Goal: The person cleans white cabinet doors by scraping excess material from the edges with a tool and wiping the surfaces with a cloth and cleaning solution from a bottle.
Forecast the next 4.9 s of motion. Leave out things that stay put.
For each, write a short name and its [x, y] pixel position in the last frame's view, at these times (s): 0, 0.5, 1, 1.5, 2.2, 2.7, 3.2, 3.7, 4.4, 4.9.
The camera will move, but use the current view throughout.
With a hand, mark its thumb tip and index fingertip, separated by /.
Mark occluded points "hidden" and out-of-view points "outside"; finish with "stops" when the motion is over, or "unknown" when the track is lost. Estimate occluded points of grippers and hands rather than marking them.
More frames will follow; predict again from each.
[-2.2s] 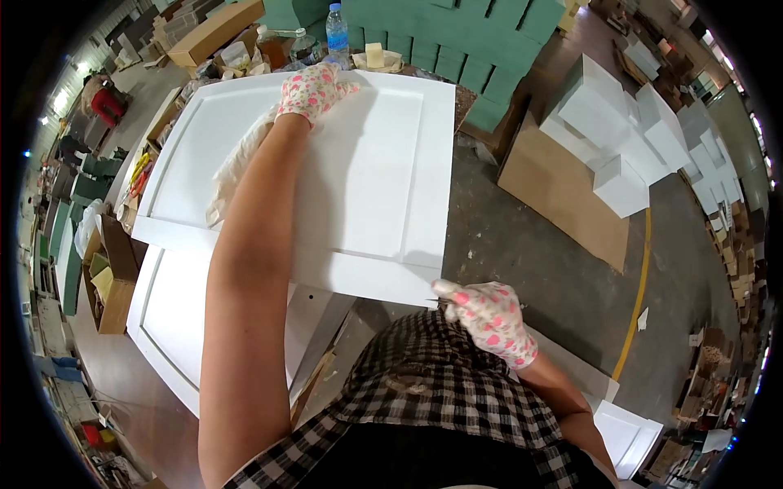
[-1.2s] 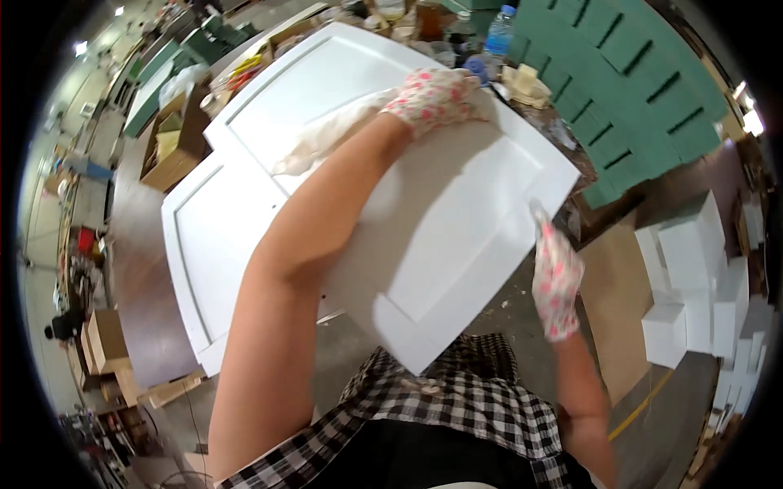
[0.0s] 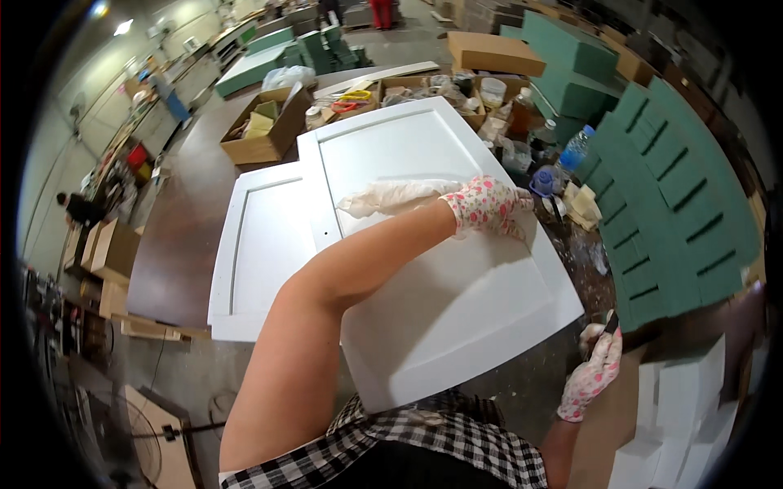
white cabinet door: [428, 244] [407, 246] [413, 252] [356, 244] [339, 240] [320, 250] [317, 245] [343, 232] stops
off-white wiping cloth: [398, 196] [337, 224] [373, 459] [291, 402] [250, 380] [253, 365] [257, 360] [171, 324] [223, 275] [222, 273]
flat dark gray scraping pad: [611, 324] [571, 267] [555, 253] [509, 276] [531, 280] [496, 315] [279, 338] [299, 355] [246, 331] [227, 317]
left hand: [516, 238]/[525, 202] [441, 230]/[438, 209] [362, 424]/[371, 415] [231, 379]/[240, 361] [198, 332]/[211, 325] [198, 315]/[215, 308] [231, 313]/[244, 326] [197, 276]/[203, 269] [259, 250]/[267, 240] [261, 248]/[270, 242]
right hand: [606, 335]/[608, 317] [577, 280]/[571, 257] [565, 259]/[556, 244] [525, 286]/[510, 271] [542, 301]/[523, 282] [490, 327]/[479, 288] [291, 359]/[262, 339] [309, 369]/[281, 336] [257, 348]/[233, 319] [242, 335]/[214, 313]

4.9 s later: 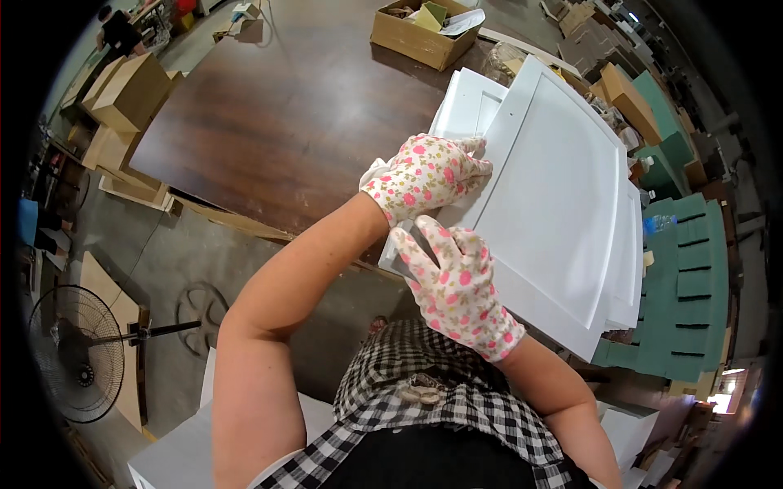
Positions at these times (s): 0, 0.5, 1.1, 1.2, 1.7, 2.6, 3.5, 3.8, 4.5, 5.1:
white cabinet door: [544, 205] [542, 204] [544, 201] [546, 202] [547, 202] [550, 207] [546, 201] [546, 201] [497, 203] [555, 218]
off-white wiping cloth: [374, 171] [368, 173] [385, 187] [388, 189] [403, 202] hidden [365, 227] [467, 397] [450, 392] [406, 380]
flat dark gray scraping pad: [416, 248] [462, 286] [542, 338] [574, 353] [410, 238] [590, 353] hidden hidden hidden hidden
left hand: [477, 175]/[482, 172] [469, 179]/[476, 170] [466, 176]/[477, 170] [466, 176]/[477, 170] [450, 170]/[468, 164] [430, 157]/[446, 150] [367, 170]/[353, 172] [463, 350]/[460, 328] [435, 341]/[421, 315] [411, 285]/[390, 262]
right hand: [423, 276]/[403, 237] [456, 307]/[452, 269] [533, 343]/[553, 315] [562, 359]/[586, 337] [406, 272]/[407, 225] [580, 366]/[604, 352] [601, 286]/[614, 274] [633, 225]/[640, 210] [576, 134]/[573, 117] [656, 210]/[650, 189]

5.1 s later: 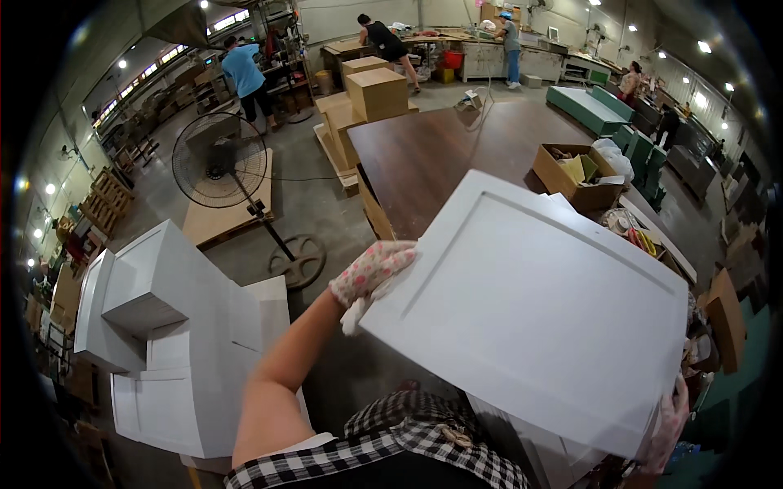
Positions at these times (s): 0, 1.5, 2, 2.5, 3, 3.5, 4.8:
off-white wiping cloth: [361, 312] [616, 309] [433, 260] [473, 223] [634, 305] [646, 373] [665, 385]
left hand: [412, 250]/[418, 249] [517, 352]/[550, 315] [482, 359]/[507, 337] [475, 356]/[505, 349] [460, 357]/[500, 342] [495, 286]/[527, 246] [501, 252]/[514, 223]
right hand: [667, 387]/[676, 369] [634, 303]/[646, 280] [448, 274]/[453, 239] [486, 237]/[480, 209] [638, 328]/[647, 319] [651, 366]/[669, 349] [672, 373]/[677, 359]

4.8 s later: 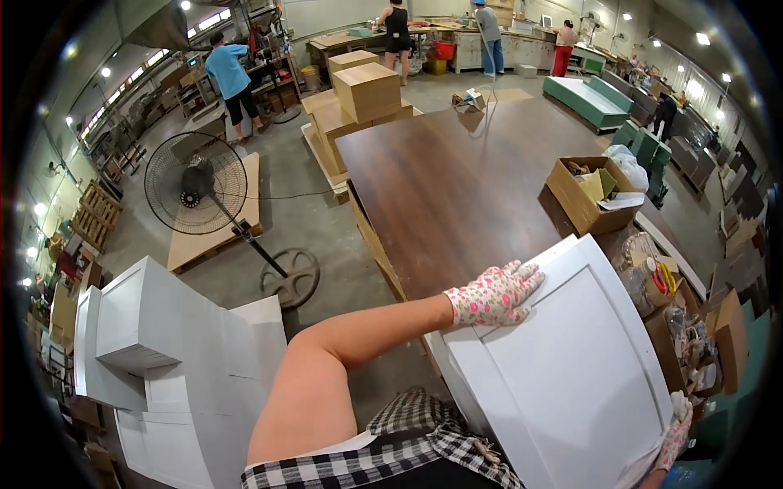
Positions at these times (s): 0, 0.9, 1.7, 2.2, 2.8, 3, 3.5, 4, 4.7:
white cabinet door: [575, 373] [575, 373] [575, 373] [575, 373] [575, 373] [575, 373] [585, 399] [572, 380] [572, 380]
off-white wiping cloth: [670, 422] [645, 471] [550, 461] [506, 382] [492, 344] [506, 384] outside outside outside
left hand: [522, 311]/[536, 273] [518, 305]/[533, 269] [534, 320]/[554, 300] [545, 315]/[563, 309] [542, 330]/[565, 304] [544, 332]/[572, 305] [541, 316]/[569, 290] [524, 271]/[547, 251] [543, 268]/[569, 254]
right hand: [679, 412]/[685, 396] [643, 488]/[651, 474] [524, 485]/[547, 466] [485, 385]/[500, 352] [469, 370]/[471, 337] [480, 411]/[493, 384] outside outside outside

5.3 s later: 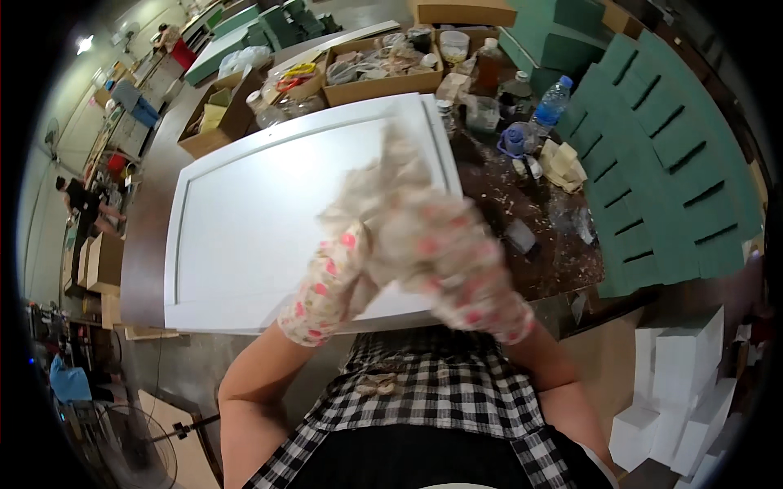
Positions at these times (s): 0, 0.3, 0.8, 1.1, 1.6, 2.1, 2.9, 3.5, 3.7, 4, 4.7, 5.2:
off-white wiping cloth: [385, 208] [281, 201] [515, 171] [508, 107] [448, 114] [320, 115] [280, 175] [297, 193] [295, 196] [299, 194] [295, 190] [286, 182]
clear bottle with white cap: [266, 112] [266, 112] [266, 112] [266, 112] [266, 112] [266, 112] [266, 112] [268, 117] [278, 116] [241, 91] [180, 218] [212, 171]
left hand: [363, 224]/[394, 182] [263, 221]/[257, 183] [411, 208]/[410, 167] [422, 214]/[433, 191] [395, 154]/[394, 141] [188, 149]/[202, 113] [252, 197]/[260, 158] [278, 96]/[271, 73] [286, 107]/[282, 97] [231, 64]/[227, 59] [186, 168]/[152, 139] [236, 217]/[228, 188]
right hand: [415, 283]/[410, 221] [519, 198]/[515, 171] [539, 186]/[550, 163] [515, 111]/[520, 88] [483, 126]/[479, 105] [433, 89]/[413, 61] [287, 157]/[292, 104] [312, 241]/[286, 213] [312, 239]/[281, 216] [318, 231]/[290, 213] [307, 213]/[285, 195] [297, 195]/[275, 181]

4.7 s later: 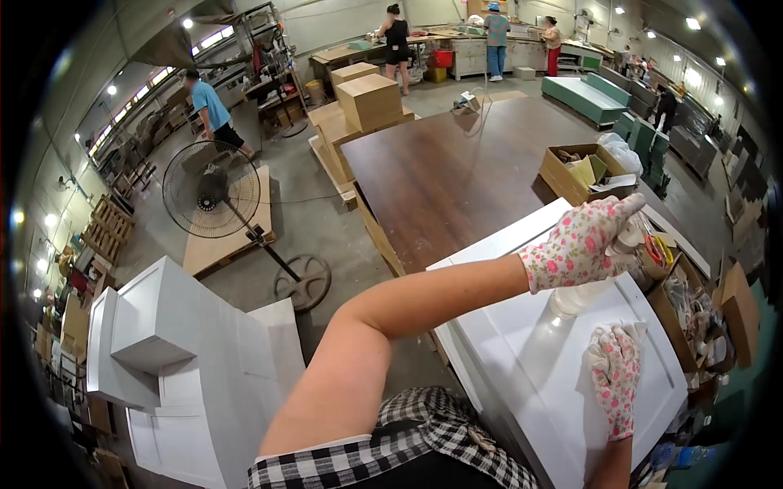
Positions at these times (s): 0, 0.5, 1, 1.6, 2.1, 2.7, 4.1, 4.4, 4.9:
off-white wiping cloth: [612, 348] [617, 337] [671, 323] [666, 376] [675, 426] [561, 424] [601, 488] outside outside
clear bottle with white cap: [587, 275] [610, 265] [617, 305] [659, 340] [621, 259] [627, 272] [627, 288] stops
left hand: [629, 261]/[639, 200] [584, 313]/[590, 275] [580, 317]/[595, 282] [631, 316]/[645, 307] [612, 302]/[614, 263] [612, 301]/[618, 274] [537, 486]/[578, 469] stops
right hand: [596, 366]/[604, 340] [610, 353]/[614, 327] [675, 335]/[698, 309] [701, 375]/[704, 346] [658, 442]/[691, 410] [514, 446]/[533, 427] outside/[580, 488] outside outside

